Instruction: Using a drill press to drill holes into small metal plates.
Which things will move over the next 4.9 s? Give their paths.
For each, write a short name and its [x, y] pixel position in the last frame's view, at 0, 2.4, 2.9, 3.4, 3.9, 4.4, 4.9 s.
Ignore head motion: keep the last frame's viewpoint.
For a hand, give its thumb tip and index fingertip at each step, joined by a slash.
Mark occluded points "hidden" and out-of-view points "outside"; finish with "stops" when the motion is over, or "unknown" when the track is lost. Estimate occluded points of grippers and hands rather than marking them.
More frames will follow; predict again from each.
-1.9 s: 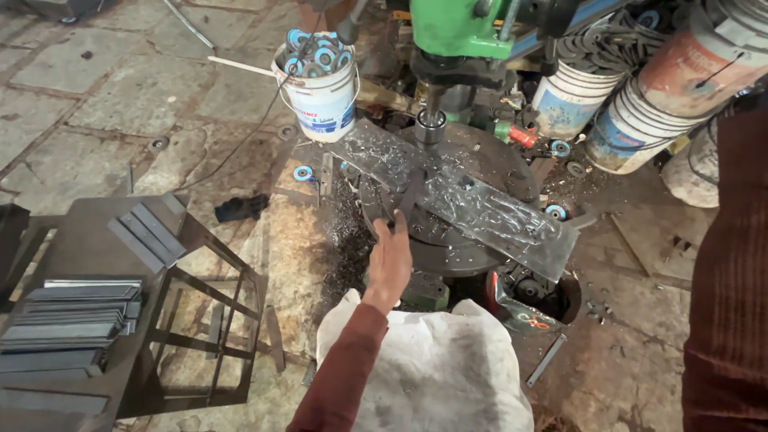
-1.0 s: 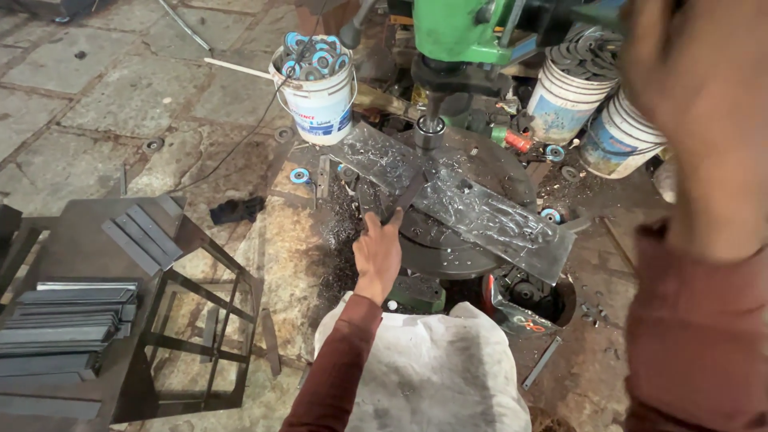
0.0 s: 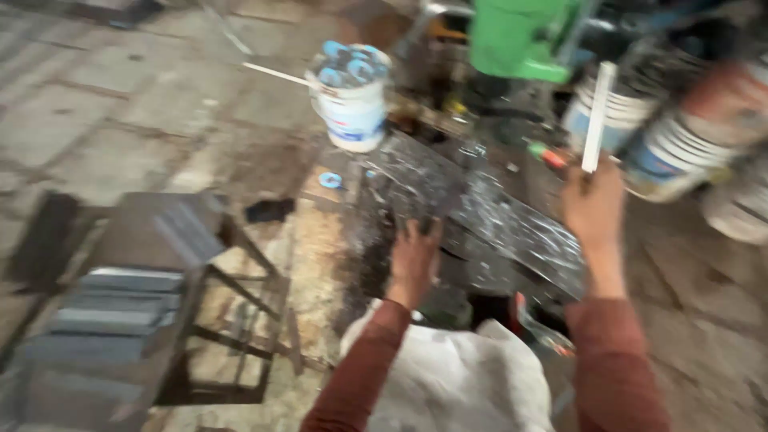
steel drill press feed lever: [596, 122] hidden hidden hidden [631, 114] stops

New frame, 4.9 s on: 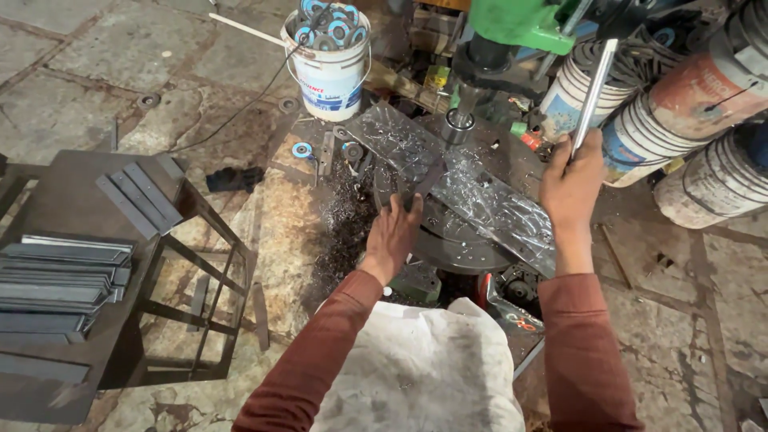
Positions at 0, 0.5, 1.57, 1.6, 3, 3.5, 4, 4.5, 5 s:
right hand: [568, 138]/[570, 142] [570, 138]/[568, 142] [567, 131]/[572, 135] [567, 132]/[572, 134] [562, 129]/[570, 134] [559, 129]/[569, 130] [579, 147]/[588, 152] [575, 150]/[583, 148] [561, 139]/[570, 132]

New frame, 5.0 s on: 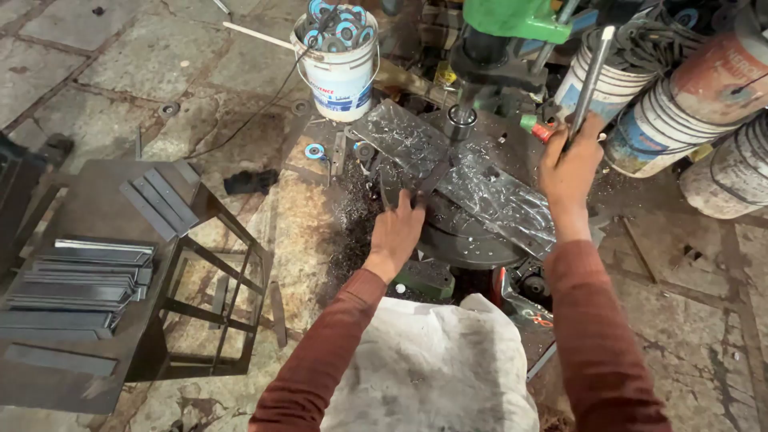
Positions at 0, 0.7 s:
right hand: [565, 124]/[573, 116] [576, 133]/[590, 126]

